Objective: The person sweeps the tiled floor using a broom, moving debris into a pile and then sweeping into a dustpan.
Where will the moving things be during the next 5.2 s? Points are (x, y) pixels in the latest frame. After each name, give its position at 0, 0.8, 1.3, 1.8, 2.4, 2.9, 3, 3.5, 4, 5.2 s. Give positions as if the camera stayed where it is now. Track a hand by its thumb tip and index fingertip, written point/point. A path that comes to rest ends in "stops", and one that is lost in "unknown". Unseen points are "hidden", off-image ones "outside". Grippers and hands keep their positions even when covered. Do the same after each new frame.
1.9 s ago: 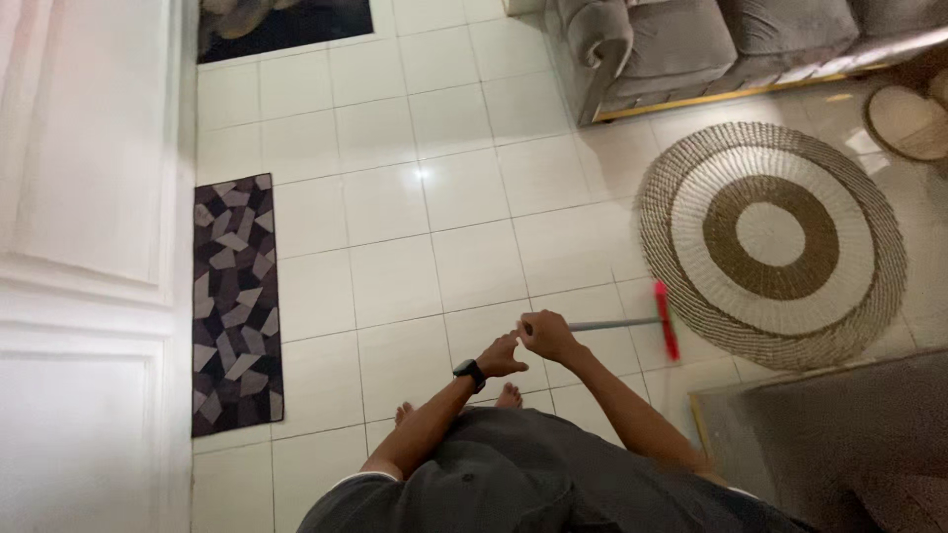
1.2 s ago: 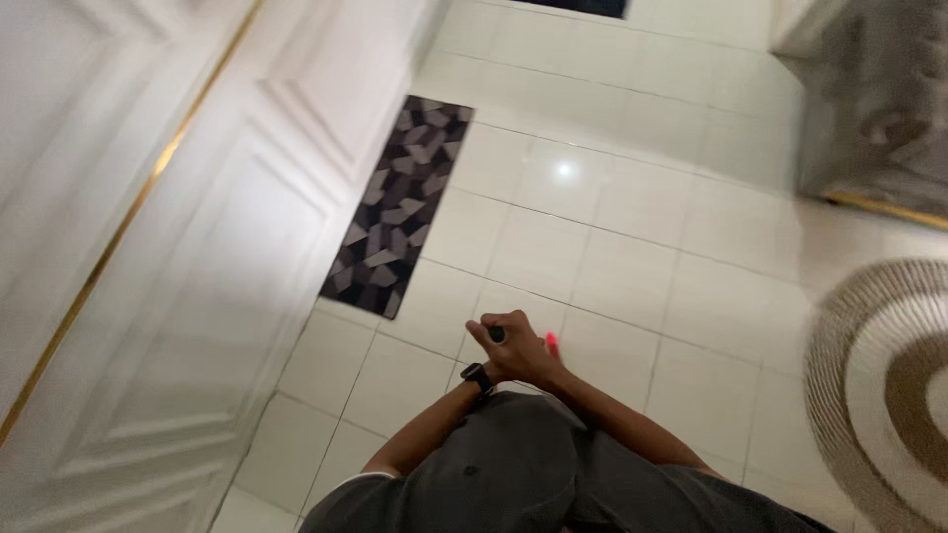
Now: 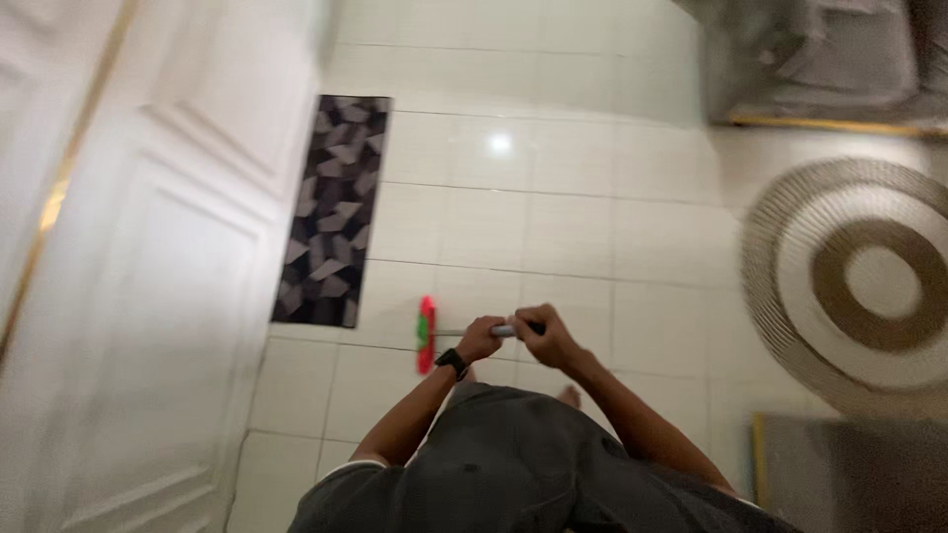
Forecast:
red and green broom with grey handle: (431, 333) (805, 412) (664, 361) (370, 369) (275, 392) (476, 357) (523, 356) (687, 433) (685, 447) (215, 408)
left hand: (501, 333)/(506, 331) (601, 407)/(603, 373) (607, 377)/(608, 353) (454, 352)/(453, 346) (395, 377)/(391, 372) (531, 362)/(524, 365) (565, 370)/(557, 371) (652, 405)/(657, 418) (633, 441)/(626, 442) (348, 376)/(342, 381)
right hand: (511, 318)/(534, 334) (613, 381)/(620, 386) (565, 334)/(582, 352) (470, 337)/(478, 353) (398, 385)/(410, 392) (520, 364)/(542, 381) (552, 371)/(573, 391) (618, 403)/(619, 416) (561, 440)/(568, 446) (346, 391)/(354, 396)

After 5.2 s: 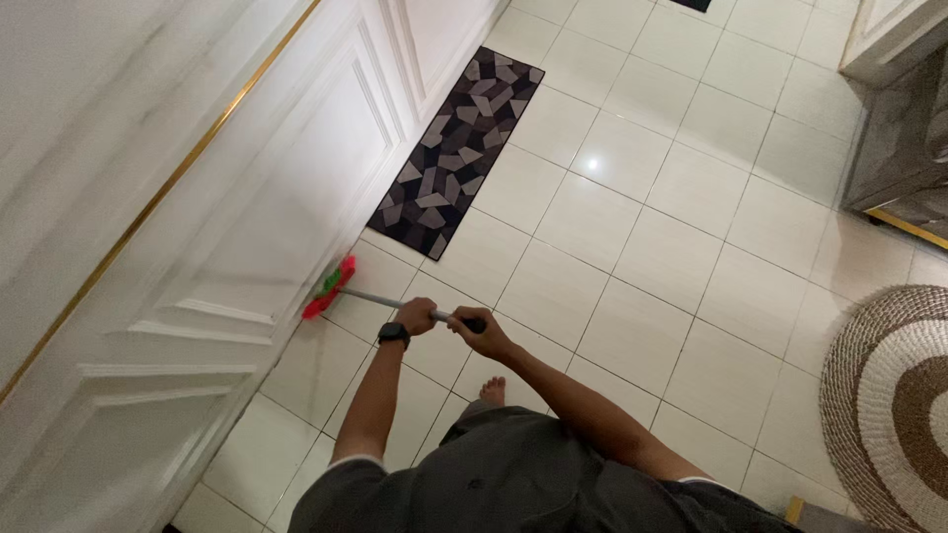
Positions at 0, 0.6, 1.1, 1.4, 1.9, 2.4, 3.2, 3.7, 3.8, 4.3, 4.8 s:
red and green broom with grey handle: (335, 289) (574, 365) (725, 502) outside (707, 494) (537, 339) (475, 315) (663, 394) (685, 416) (698, 410) (730, 339)
left hand: (440, 313)/(434, 316) (601, 397)/(602, 397) (695, 489)/(688, 495) (712, 503)/(708, 489) (669, 482)/(672, 472) (582, 374)/(569, 372) (546, 366)/(537, 363) (651, 478)/(655, 469) (666, 492)/(671, 487) (695, 464)/(702, 462) (685, 412)/(694, 408)
right hand: (450, 322)/(453, 330) (604, 394)/(605, 408) (663, 453)/(670, 479) (638, 462)/(646, 468) (637, 436)/(644, 445) (608, 372)/(603, 370) (559, 371)/(562, 380) (669, 505)/(680, 509) (679, 525)/(682, 527) (706, 467)/(707, 476) (678, 420)/(695, 436)

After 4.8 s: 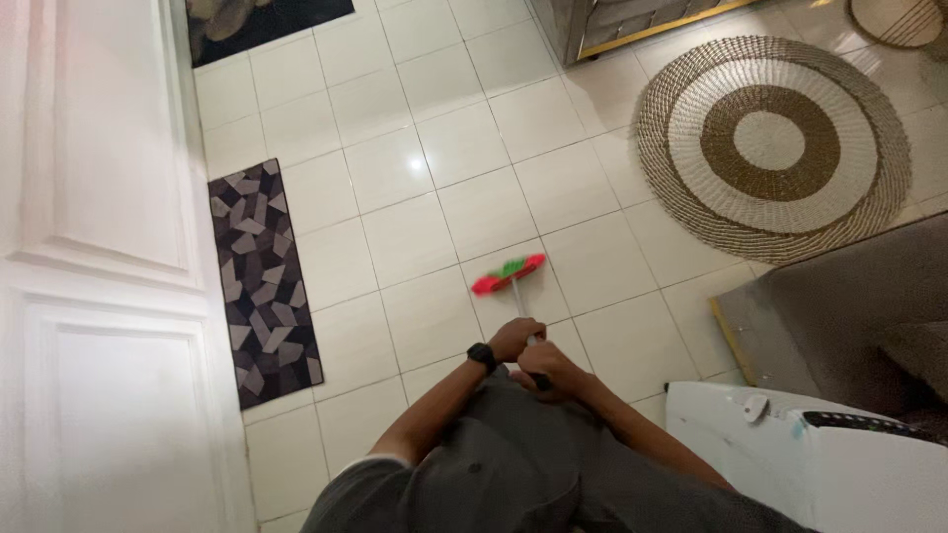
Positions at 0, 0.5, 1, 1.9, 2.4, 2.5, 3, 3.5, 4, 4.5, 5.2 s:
red and green broom with grey handle: (511, 277) (487, 236) (515, 228) (568, 79) (548, 35) (542, 27) outside outside outside outside outside
left hand: (540, 348)/(542, 339) (525, 313)/(528, 302) (556, 290)/(554, 281) (605, 161)/(600, 159) (580, 118)/(587, 112) (578, 106)/(582, 97) (558, 47)/(556, 57) (543, 23)/(531, 34) outside outside outside
right hand: (514, 379)/(534, 378) (508, 322)/(527, 331) (539, 278)/(554, 289) (619, 144)/(637, 148) (588, 119)/(599, 119) (582, 103)/(592, 105) (554, 53)/(567, 51) outside outside outside outside

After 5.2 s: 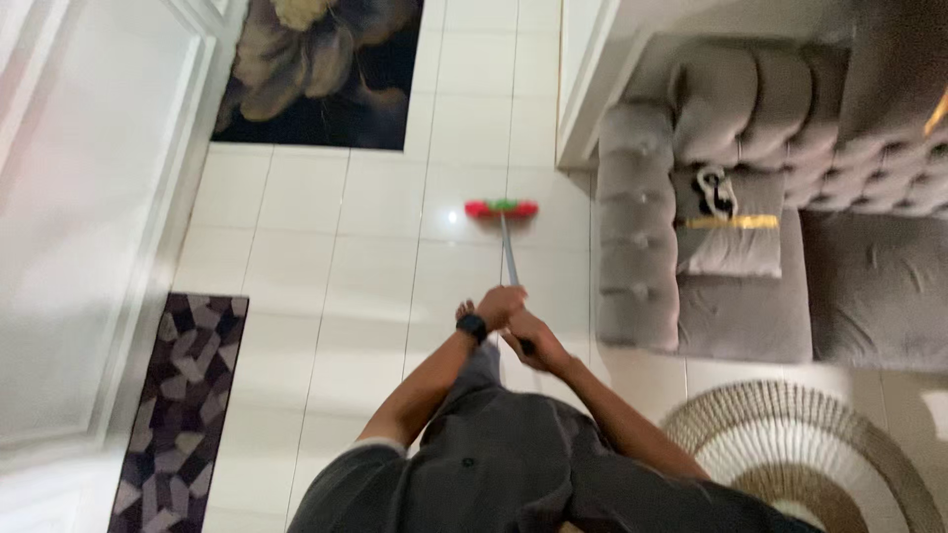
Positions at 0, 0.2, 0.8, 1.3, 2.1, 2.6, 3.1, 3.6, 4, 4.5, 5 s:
red and green broom with grey handle: (502, 213) (486, 214) (473, 78) (475, 29) outside outside outside outside outside outside outside
left hand: (524, 310)/(525, 297) (516, 296)/(515, 289) (496, 175)/(491, 167) (495, 134)/(492, 131) (523, 58)/(523, 48) (515, 62)/(514, 56) outside outside outside outside outside
right hand: (503, 339)/(518, 343) (509, 303)/(524, 313) (469, 161)/(481, 169) (466, 130)/(479, 132) (500, 39)/(515, 42) (492, 32)/(504, 35) outside outside outside outside outside

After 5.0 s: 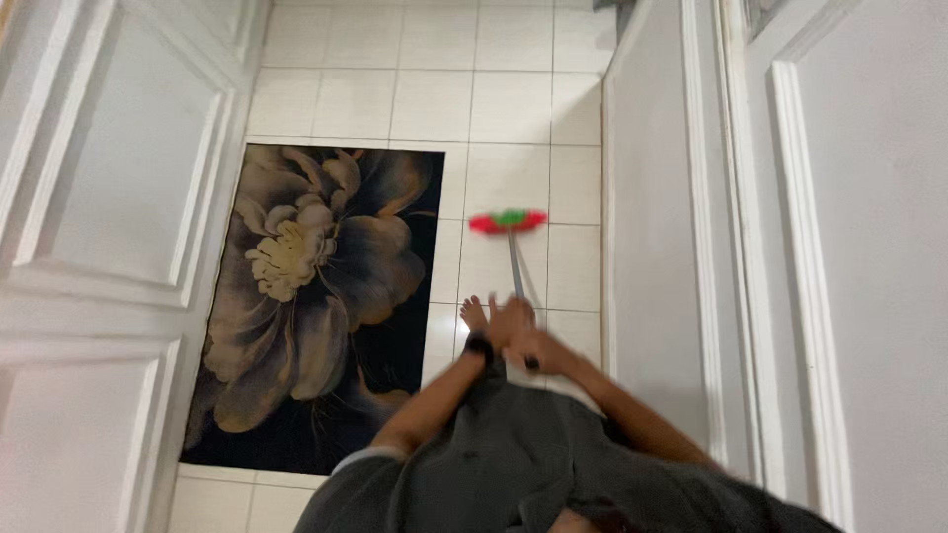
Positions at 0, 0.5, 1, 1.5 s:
red and green broom with grey handle: (510, 227) (496, 226) (490, 148) (503, 130)
left hand: (531, 336)/(531, 315) (526, 301)/(515, 298) (515, 253)/(511, 235) (528, 208)/(524, 202)
right hand: (510, 359)/(520, 364) (493, 307)/(507, 319) (479, 258)/(495, 265) (501, 213)/(515, 219)

